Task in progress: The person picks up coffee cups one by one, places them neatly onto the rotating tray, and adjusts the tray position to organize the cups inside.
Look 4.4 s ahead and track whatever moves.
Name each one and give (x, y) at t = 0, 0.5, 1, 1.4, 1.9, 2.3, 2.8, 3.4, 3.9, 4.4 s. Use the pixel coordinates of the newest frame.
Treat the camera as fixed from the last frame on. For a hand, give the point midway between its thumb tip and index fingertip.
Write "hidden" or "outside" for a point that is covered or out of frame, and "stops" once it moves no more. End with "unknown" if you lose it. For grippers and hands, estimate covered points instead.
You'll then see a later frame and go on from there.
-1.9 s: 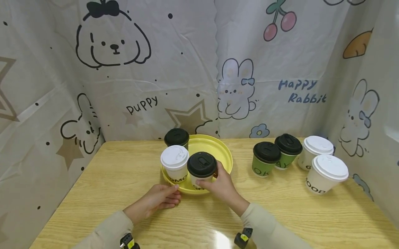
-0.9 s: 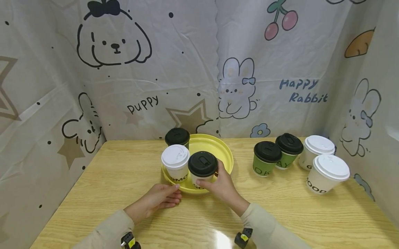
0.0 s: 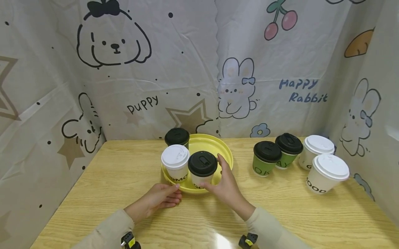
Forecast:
black cup with black lid: (178, 140) (178, 140) (181, 137) (182, 137) (182, 137) (183, 137) (190, 136) (197, 136) stops
white cup with white lid: (176, 163) (176, 163) (174, 159) (173, 158) (173, 158) (173, 156) (172, 148) (175, 140) stops
white cup with black lid: (203, 169) (201, 170) (197, 170) (196, 170) (196, 170) (194, 170) (185, 168) (177, 164) stops
left hand: (177, 187) (176, 186) (171, 182) (174, 187) (186, 190) (183, 189) (172, 184) (165, 177) (166, 180) (177, 188)
right hand: (205, 166) (226, 167) (240, 167) unknown

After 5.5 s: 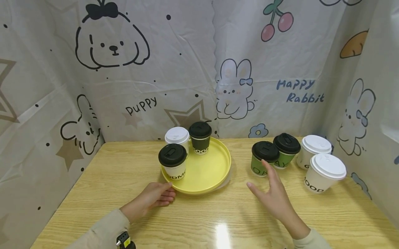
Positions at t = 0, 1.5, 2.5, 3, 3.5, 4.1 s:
green cup with black lid: (264, 158) (263, 158) (256, 149) (219, 144) (201, 150) (199, 152)
right hand: (249, 168) (257, 156) (249, 147) (214, 144) (198, 148) (196, 151)

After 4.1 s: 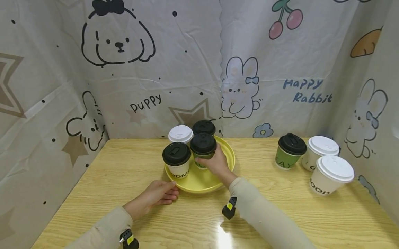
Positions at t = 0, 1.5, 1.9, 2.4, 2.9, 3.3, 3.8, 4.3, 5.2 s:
right hand: (200, 150) (200, 151) (206, 148) (223, 146) (242, 154) (253, 157) (302, 157) (334, 169) (322, 170)

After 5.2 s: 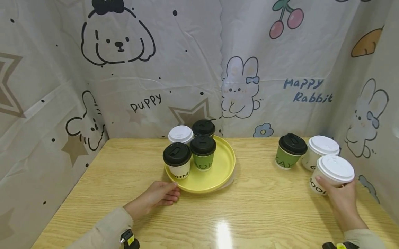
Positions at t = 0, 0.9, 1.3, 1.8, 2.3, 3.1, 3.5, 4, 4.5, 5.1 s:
white cup with white lid: (331, 174) (330, 169) (291, 157) (228, 158) (209, 166) (204, 170) stops
right hand: (322, 170) (321, 166) (280, 156) (223, 158) (205, 165) (200, 170) (200, 170) (200, 170) (200, 170) (210, 170)

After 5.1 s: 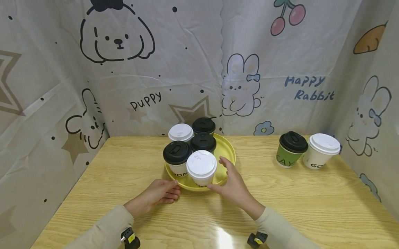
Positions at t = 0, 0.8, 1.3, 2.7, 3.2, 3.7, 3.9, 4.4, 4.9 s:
black cup with black lid: (204, 127) (212, 131) (213, 131) (221, 142) stops
white cup with white lid: (181, 135) (187, 131) (189, 131) (201, 128) stops
white cup with black lid: (178, 159) (174, 151) (174, 150) (179, 136) stops
green cup with black lid: (203, 143) (204, 149) (204, 149) (200, 152) (201, 152) (201, 152) (201, 152) (200, 153) (199, 149)
white cup with white lid: (202, 169) (191, 168) (190, 168) (177, 162) stops
left hand: (176, 183) (167, 176) (171, 179) (168, 176) (175, 185) (183, 187) (180, 186) stops
right hand: (210, 169) (228, 169) (230, 169) (234, 170) (235, 170) unknown

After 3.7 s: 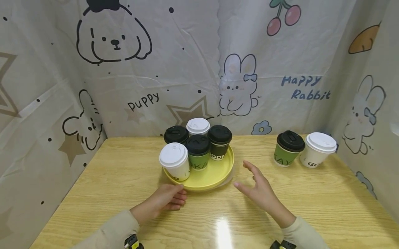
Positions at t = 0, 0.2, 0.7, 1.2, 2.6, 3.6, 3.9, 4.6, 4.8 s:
green cup with black lid: (288, 148) (288, 148) (288, 148) (288, 148) (289, 148) (272, 141) (245, 146) (202, 164) (199, 166)

